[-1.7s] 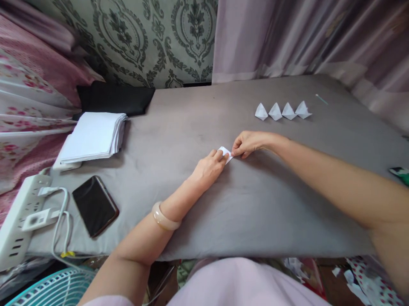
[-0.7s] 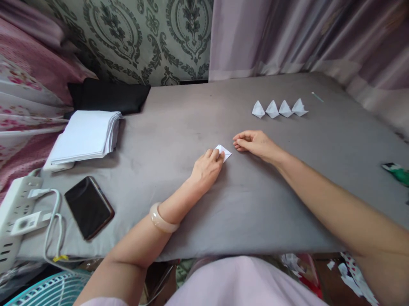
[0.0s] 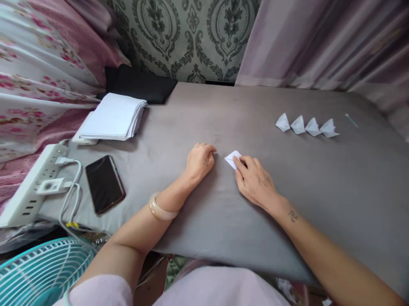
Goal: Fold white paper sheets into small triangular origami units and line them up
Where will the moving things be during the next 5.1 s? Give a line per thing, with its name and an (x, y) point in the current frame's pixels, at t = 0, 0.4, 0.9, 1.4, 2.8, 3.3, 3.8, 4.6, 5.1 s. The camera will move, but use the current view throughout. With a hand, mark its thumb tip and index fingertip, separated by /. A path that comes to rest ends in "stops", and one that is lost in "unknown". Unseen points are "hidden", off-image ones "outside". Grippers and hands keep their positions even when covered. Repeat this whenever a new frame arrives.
left hand: (207, 152)/(216, 152) (225, 165)/(229, 162) (229, 160)/(230, 162) (234, 161)/(231, 157) (235, 159)/(234, 160) (236, 160)/(234, 161) (233, 158)/(230, 159) stops
right hand: (238, 171)/(233, 158) (241, 166)/(233, 159) (239, 158)/(235, 161) (239, 158)/(237, 146) (246, 159)/(243, 163) (248, 163)/(245, 168) (249, 162)/(257, 169) unknown

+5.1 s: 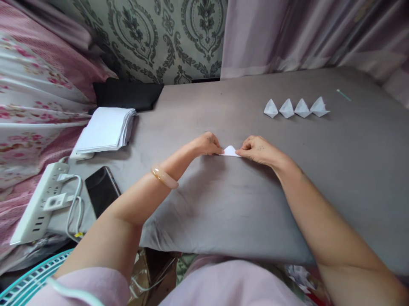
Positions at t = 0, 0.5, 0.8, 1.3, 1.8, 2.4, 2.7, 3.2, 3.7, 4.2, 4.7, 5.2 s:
small folded white paper: (230, 151) (230, 152) (234, 152) (232, 151) (227, 151) (227, 152) (227, 151) (227, 154) (225, 147) (223, 147) (233, 152) (232, 161)
left hand: (224, 153)/(221, 154) (222, 152)/(226, 148) (227, 158)/(228, 161) (221, 161)/(229, 156) (211, 156)/(222, 154) (211, 157)/(223, 153) (218, 161)/(224, 157) (224, 157)/(224, 147) (227, 151)/(221, 148) (229, 152)/(226, 147) (233, 153)/(233, 147) (231, 156)/(228, 167)
right hand: (236, 153)/(243, 157) (236, 154)/(244, 157) (244, 149)/(241, 149) (243, 165)/(237, 157) (232, 166)/(225, 152) (230, 165)/(222, 156) (231, 163)/(227, 157) (230, 158)/(227, 155) (242, 149)/(238, 144) (235, 157)/(224, 147) (234, 152)/(229, 154) (238, 161)/(231, 166)

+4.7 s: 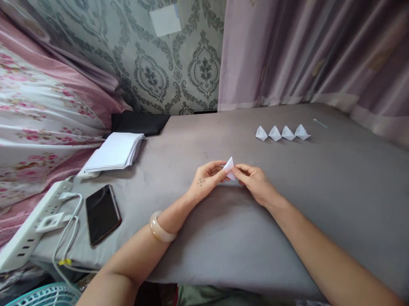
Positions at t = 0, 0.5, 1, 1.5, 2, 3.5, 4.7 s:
small folded white paper: (229, 168) (229, 176) (229, 175) (229, 172) (231, 183) (226, 176) (226, 176)
left hand: (229, 169)/(230, 164) (228, 171)/(226, 182) (231, 177)/(225, 175) (230, 172)/(224, 163) (232, 179)/(232, 174) (225, 174)/(225, 171) (224, 173)/(227, 177)
right hand: (231, 168)/(227, 171) (234, 176)/(229, 181) (229, 175)/(233, 177) (228, 172)/(225, 167) (230, 175)/(226, 181) (227, 172)/(226, 170) (231, 175)/(225, 175)

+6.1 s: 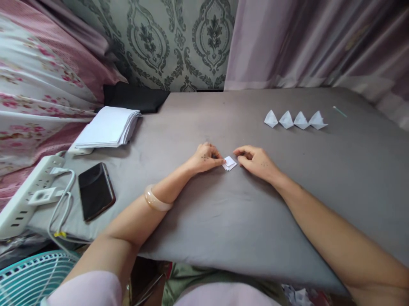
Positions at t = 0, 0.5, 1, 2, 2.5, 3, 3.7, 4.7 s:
small folded white paper: (229, 163) (228, 167) (231, 154) (230, 154) (229, 154) (229, 155) (230, 154) (234, 152)
left hand: (226, 161)/(221, 163) (228, 166)/(226, 164) (229, 156)/(227, 155) (227, 154)/(226, 158) (227, 154)/(224, 157) (225, 157)/(222, 155) (227, 154)/(224, 155) (234, 155)/(228, 151)
right hand: (237, 158)/(231, 156) (226, 166)/(228, 164) (235, 155)/(230, 156) (232, 153)/(230, 158) (231, 156)/(236, 159) (232, 156)/(237, 155) (240, 161)/(228, 156) (237, 156)/(236, 152)

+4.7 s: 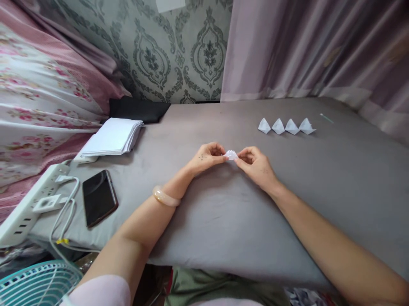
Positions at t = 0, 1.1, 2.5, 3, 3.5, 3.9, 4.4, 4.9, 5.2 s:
left hand: (231, 159)/(225, 155) (238, 163)/(229, 169) (233, 161)/(235, 160) (228, 160)/(229, 161) (221, 161)/(225, 160) (220, 160)/(227, 162) (226, 157)/(223, 164) (225, 158)/(232, 155) (226, 155)/(234, 155)
right hand: (234, 160)/(233, 156) (234, 160)/(237, 169) (237, 161)/(235, 162) (240, 162)/(238, 164) (245, 165)/(241, 165) (247, 166)/(238, 164) (243, 167)/(242, 172) (237, 165)/(238, 175) (233, 167)/(232, 172)

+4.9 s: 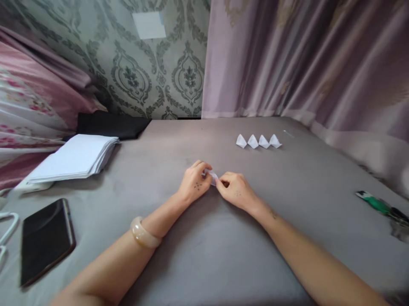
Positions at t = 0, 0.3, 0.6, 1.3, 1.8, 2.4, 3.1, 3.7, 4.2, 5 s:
small folded white paper: (213, 177) (212, 177) (213, 174) (210, 171) (209, 172) (206, 174) (203, 174) (209, 169) (207, 172) (203, 170)
left hand: (206, 175)/(213, 171) (206, 172)/(214, 171) (216, 172)/(217, 172) (211, 169)/(213, 169) (209, 170)/(211, 169) (206, 171)/(207, 168) (204, 170)/(206, 169) (206, 167)/(206, 165) (204, 171)/(207, 169) (200, 164)/(202, 167)
right hand: (218, 181)/(219, 191) (214, 183)/(213, 189) (214, 183)/(213, 191) (209, 181)/(207, 180) (208, 184)/(204, 178) (209, 181)/(207, 178) (210, 184)/(205, 181) (214, 180)/(209, 180) (210, 184)/(206, 185) (211, 181)/(207, 183)

